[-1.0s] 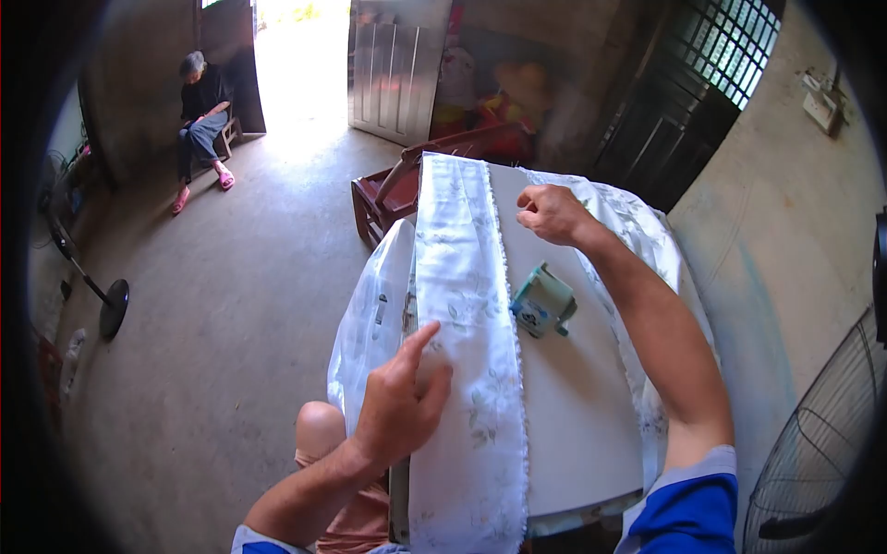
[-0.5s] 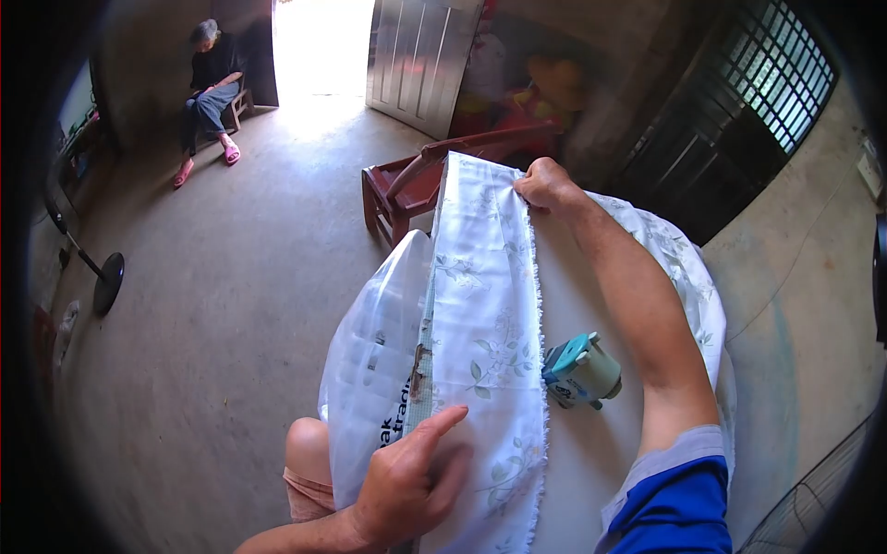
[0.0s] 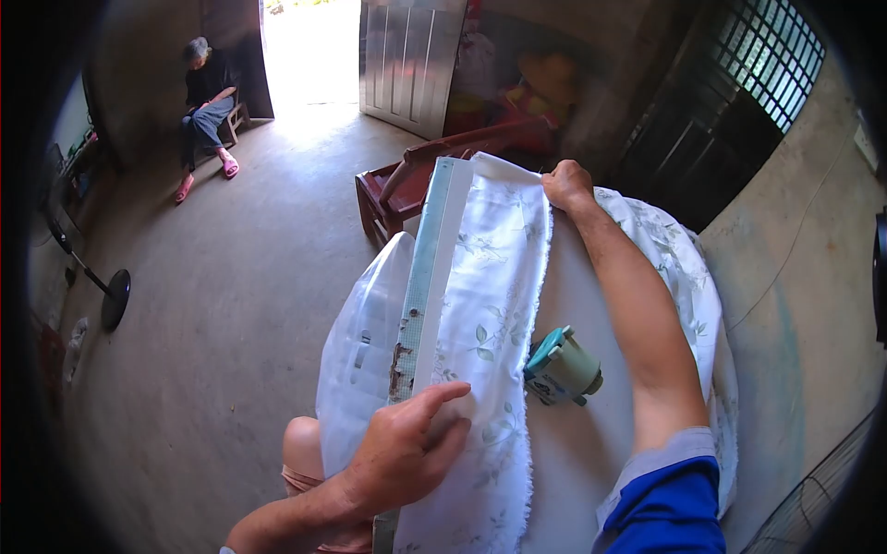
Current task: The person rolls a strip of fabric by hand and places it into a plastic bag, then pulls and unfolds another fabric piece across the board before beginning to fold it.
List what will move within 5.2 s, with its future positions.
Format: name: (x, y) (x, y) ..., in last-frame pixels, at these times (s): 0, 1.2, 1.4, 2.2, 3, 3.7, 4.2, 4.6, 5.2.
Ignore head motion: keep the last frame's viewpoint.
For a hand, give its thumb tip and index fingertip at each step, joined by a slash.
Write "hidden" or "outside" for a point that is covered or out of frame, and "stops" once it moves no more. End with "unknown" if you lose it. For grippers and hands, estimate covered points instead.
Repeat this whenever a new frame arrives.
white floral fabric strip: (488, 298) (475, 464) (475, 476) (505, 434) (497, 450) (499, 476) (500, 489) (495, 489) (493, 488)
green hand-crank pencil sharpener: (561, 368) (561, 368) (561, 368) (635, 365) (640, 377) stops
left hand: (463, 429)/(465, 390) (448, 520)/(440, 484) (445, 529)/(436, 503) (500, 545)/(513, 506) (484, 540)/(498, 504) outside outside outside (444, 551)/(439, 538)
right hand: (540, 176)/(551, 179) (502, 547)/(499, 522) (513, 539)/(509, 507) (628, 378)/(666, 338) (512, 438)/(505, 398) outside outside outside (530, 551)/(556, 529)

